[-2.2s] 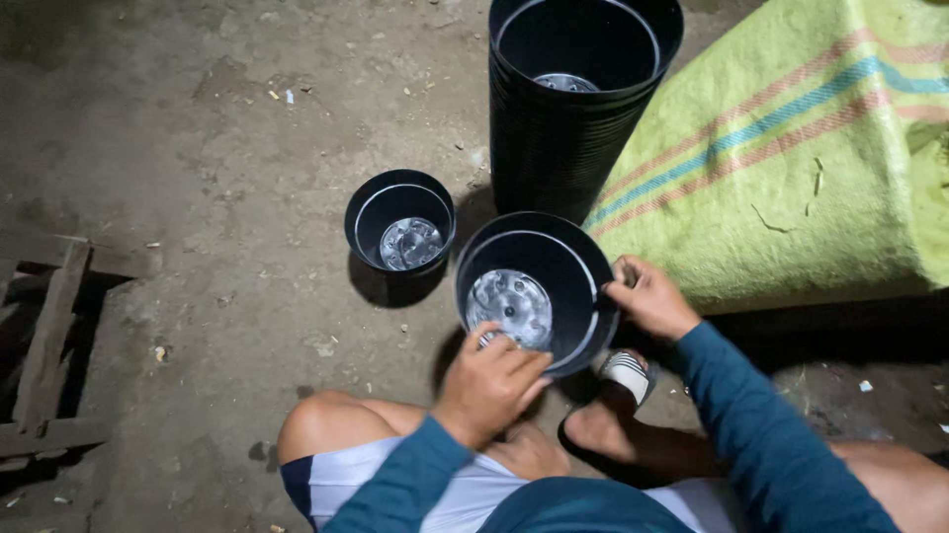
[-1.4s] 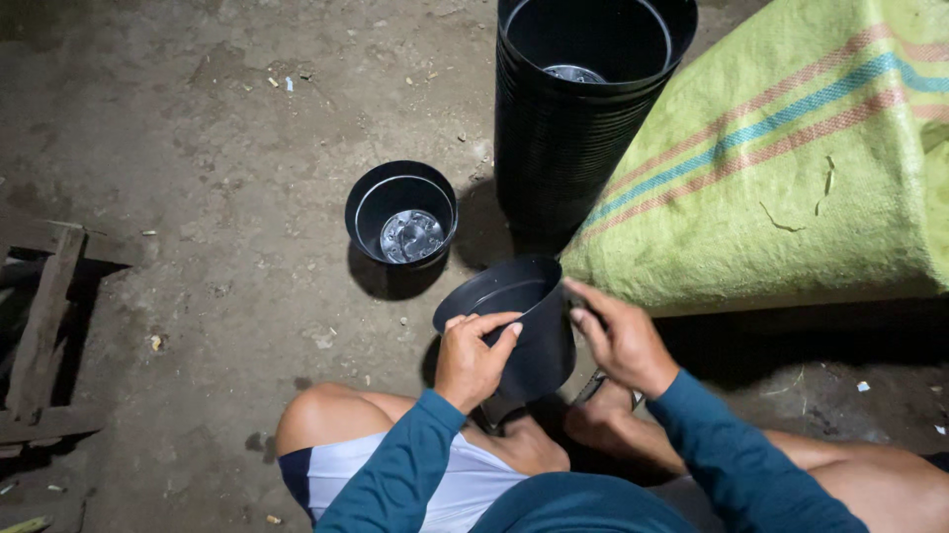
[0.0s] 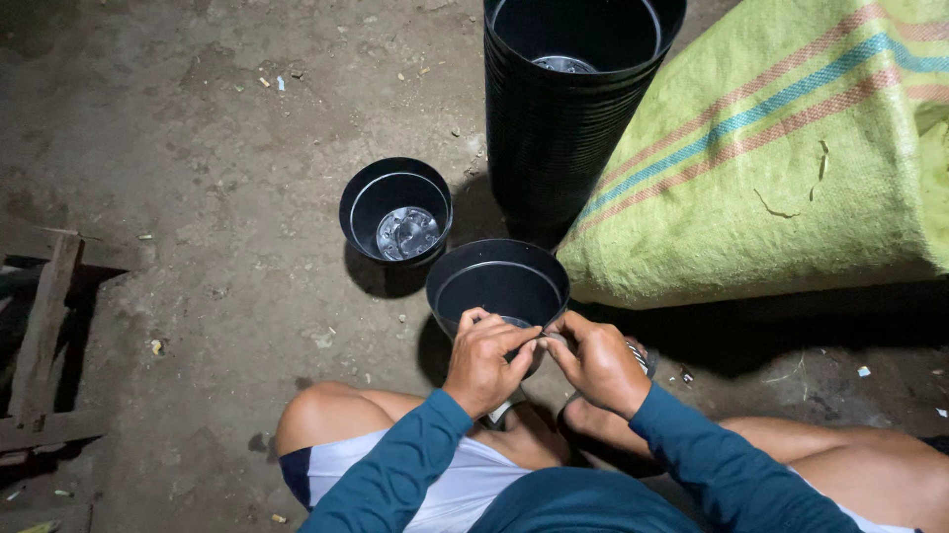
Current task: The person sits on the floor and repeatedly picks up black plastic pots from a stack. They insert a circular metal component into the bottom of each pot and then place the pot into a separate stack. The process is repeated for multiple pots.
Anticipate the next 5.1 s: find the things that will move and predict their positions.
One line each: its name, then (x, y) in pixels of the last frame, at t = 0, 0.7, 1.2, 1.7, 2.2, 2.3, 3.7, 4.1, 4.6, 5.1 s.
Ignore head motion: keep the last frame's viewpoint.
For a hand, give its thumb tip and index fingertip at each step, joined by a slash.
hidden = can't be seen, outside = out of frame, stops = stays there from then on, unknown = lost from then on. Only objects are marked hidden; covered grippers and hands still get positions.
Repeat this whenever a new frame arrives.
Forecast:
black plastic pot: (497, 301) (512, 315) (532, 311) (579, 333) (520, 337) (518, 335) (497, 310) (425, 215) outside (587, 12)
small metal tool: (546, 335) (577, 346) (621, 283) (621, 244) hidden hidden (545, 347) (591, 381) hidden hidden
left hand: (531, 343)/(535, 332) (547, 346)/(551, 333) (593, 389)/(596, 356) (545, 423)/(562, 409) (524, 340)/(527, 329) (520, 333)/(519, 322) (525, 356)/(529, 343) (460, 267)/(462, 248) (620, 24)/outside (648, 306)/(644, 275)
right hand: (544, 339)/(550, 333) (590, 349)/(584, 355) (599, 287)/(609, 294) (600, 263)/(629, 258) (610, 263)/(604, 255) (583, 298)/(577, 276) (542, 355)/(546, 347) (596, 366)/(592, 373) (592, 395)/(591, 393) (584, 401)/(584, 396)

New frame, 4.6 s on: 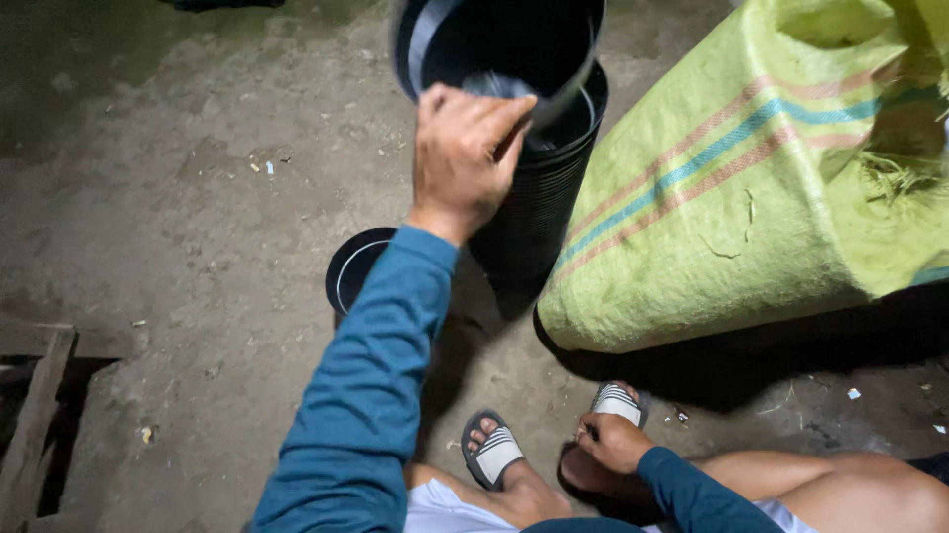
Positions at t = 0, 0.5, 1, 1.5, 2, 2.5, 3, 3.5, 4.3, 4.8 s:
black plastic pot: (501, 52) (515, 104) stops
black plastic pot: (356, 269) (356, 269) (356, 269) (356, 269) (374, 283) (362, 283) (421, 318) (428, 344) (443, 348) (437, 336)
left hand: (533, 117)/(535, 85) (565, 349)/(558, 322) (536, 195)/(529, 172) (434, 268)/(423, 252) (424, 305)/(420, 309) (407, 302)/(404, 307) (422, 323)/(417, 310) (460, 356)/(455, 339) (474, 363)/(471, 346) (490, 372)/(491, 355)
right hand: (582, 439)/(582, 437) (577, 446)/(577, 441) (579, 437)/(582, 435) (582, 438)/(584, 435) (582, 440)/(585, 437) (580, 437)/(583, 431) (492, 360)/(491, 343) (480, 357)/(481, 341) (494, 363)/(495, 346) (497, 363)/(506, 352)

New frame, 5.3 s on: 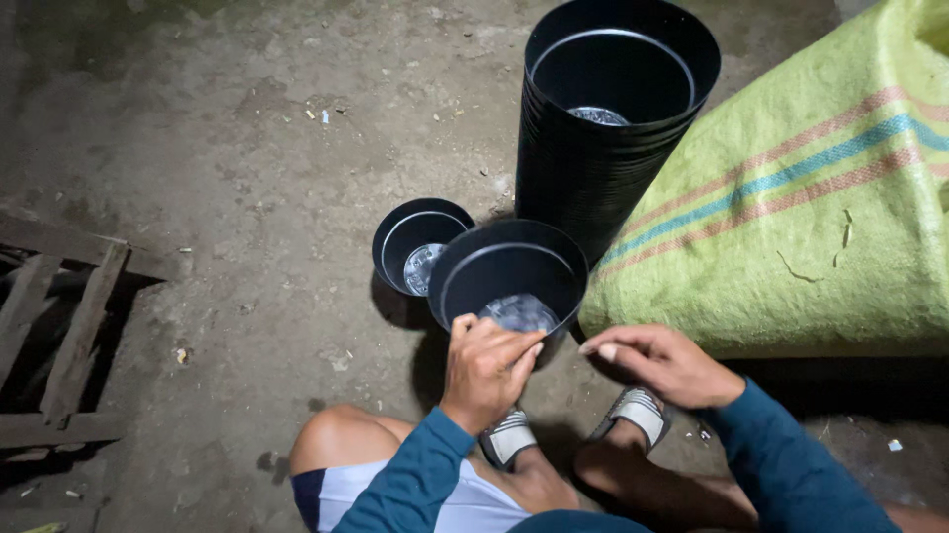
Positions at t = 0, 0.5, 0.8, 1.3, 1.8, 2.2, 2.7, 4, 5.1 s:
black plastic pot: (509, 286) (552, 298) (576, 324) (524, 338) (520, 332) (509, 312) (514, 317) (544, 331) (533, 350)
small metal tool: (609, 312) (650, 291) (661, 283) (618, 311) (563, 347) (564, 352) (572, 356) hidden (574, 372)
left hand: (538, 350)/(542, 334) (552, 395)/(560, 374) (522, 396)/(536, 385) (538, 350)/(538, 338) (541, 349)/(541, 337) (548, 361)/(552, 348) (547, 362)/(552, 347) (550, 412)/(562, 398) (550, 371)/(554, 361)
right hand: (608, 345)/(593, 349) (627, 306)/(635, 307) (644, 298)/(661, 299) (578, 349)/(579, 327) (560, 355)/(562, 341) (560, 360)/(569, 351) (585, 362)/(576, 360) (654, 287)/(645, 290) (571, 379)/(573, 366)

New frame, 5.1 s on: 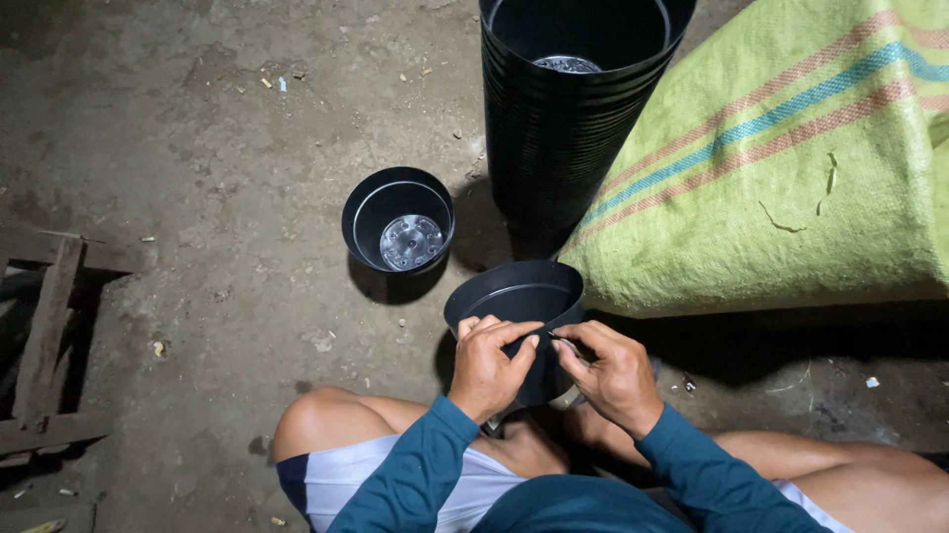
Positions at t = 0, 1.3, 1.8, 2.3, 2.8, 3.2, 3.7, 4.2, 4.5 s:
black plastic pot: (519, 318) (407, 200) outside (592, 1) stops
black plastic pot: (399, 221) (399, 221) (399, 221) (401, 218) (396, 221) (391, 213) (495, 280) (491, 288) (493, 296)
small metal tool: (560, 339) (606, 368) hidden hidden hidden hidden (534, 296) (537, 304) (539, 308)
left hand: (536, 340)/(540, 329) (454, 276)/(457, 259) (606, 39)/outside (456, 252)/(443, 246) (429, 255)/(424, 256) (407, 224)/(404, 213) (504, 297)/(502, 285) (515, 308)/(512, 296) (518, 312)/(515, 300)
right hand: (558, 347)/(559, 333) (614, 353)/(609, 356) (593, 387)/(592, 385) (592, 393)/(594, 391) (594, 396)/(595, 395) (577, 370)/(577, 362) (530, 303)/(532, 286) (535, 315)/(535, 298) (537, 318)/(540, 301)

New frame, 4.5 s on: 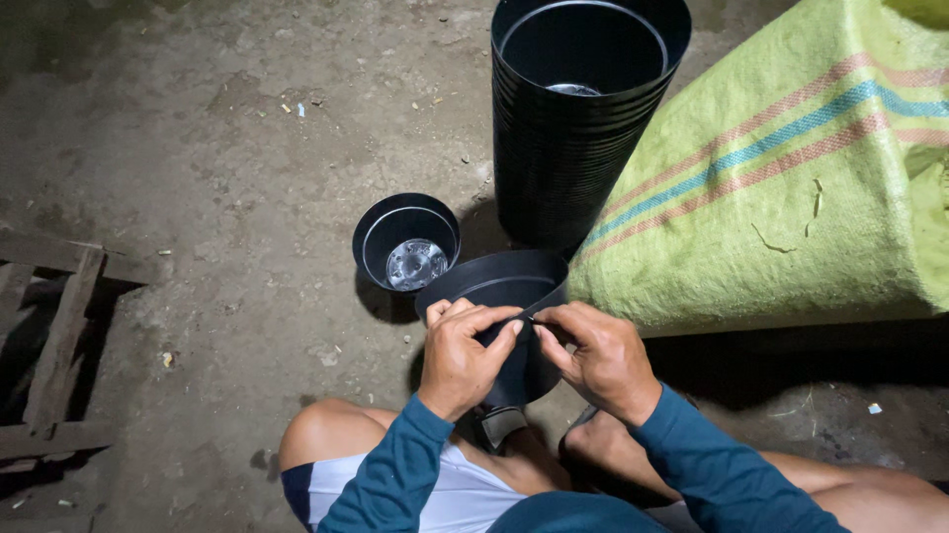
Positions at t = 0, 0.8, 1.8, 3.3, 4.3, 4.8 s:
black plastic pot: (497, 311) (492, 298) (549, 298) (510, 329) (508, 335) (499, 325)
small metal tool: (540, 323) (548, 341) (647, 273) (546, 342) stops
left hand: (520, 326)/(518, 315) (530, 349)/(532, 337) (530, 388)/(535, 371) (525, 340)/(525, 330) stops
right hand: (538, 332)/(541, 317) (548, 350)/(548, 343) (620, 287)/(643, 287) (543, 351)/(545, 333) (544, 352)/(545, 333) (544, 355)/(548, 343)

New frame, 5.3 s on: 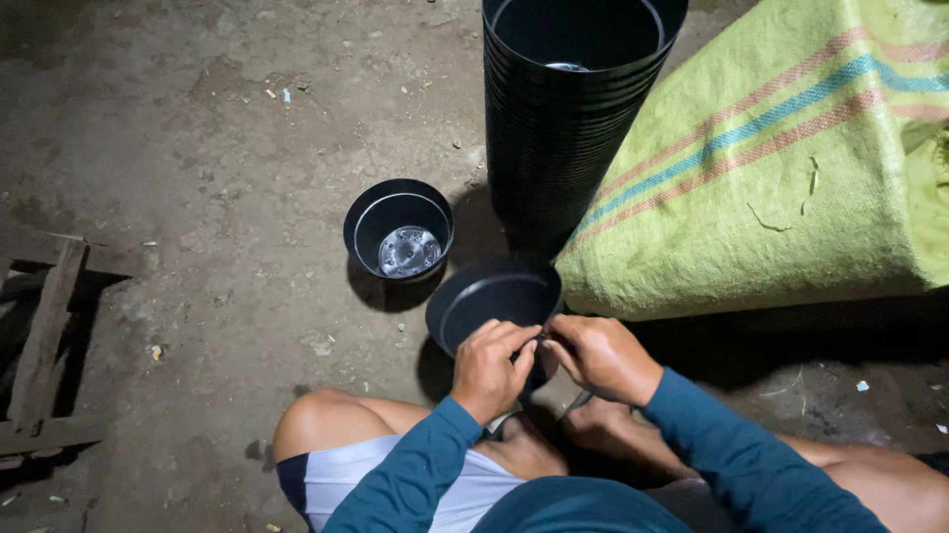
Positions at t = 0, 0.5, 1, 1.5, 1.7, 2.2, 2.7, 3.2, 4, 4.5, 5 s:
black plastic pot: (494, 312) (515, 303) (589, 345) (564, 333) (525, 344) (517, 345) (516, 350) (508, 343) (449, 279) outside (577, 27)
small metal tool: (582, 311) (612, 291) (630, 256) (617, 251) (611, 264) (554, 343) (552, 347) (553, 350) hidden hidden hidden
left hand: (533, 343)/(536, 330) (561, 368)/(568, 346) (548, 444)/(560, 412) (543, 410)/(546, 403) (532, 365)/(534, 357) (529, 347)/(531, 337) (529, 348)/(529, 339) (534, 353)/(536, 343) (474, 312)/(478, 300) outside (458, 247)/(436, 235)
right hand: (547, 345)/(552, 334) (595, 287)/(599, 299) (612, 271)/(637, 270) (596, 259)/(615, 264) (616, 272)/(613, 266) (550, 351)/(549, 336) (549, 356)/(549, 340) (550, 359)/(555, 348) (590, 357)/(583, 355) (590, 406)/(591, 402) (588, 406)/(589, 402)

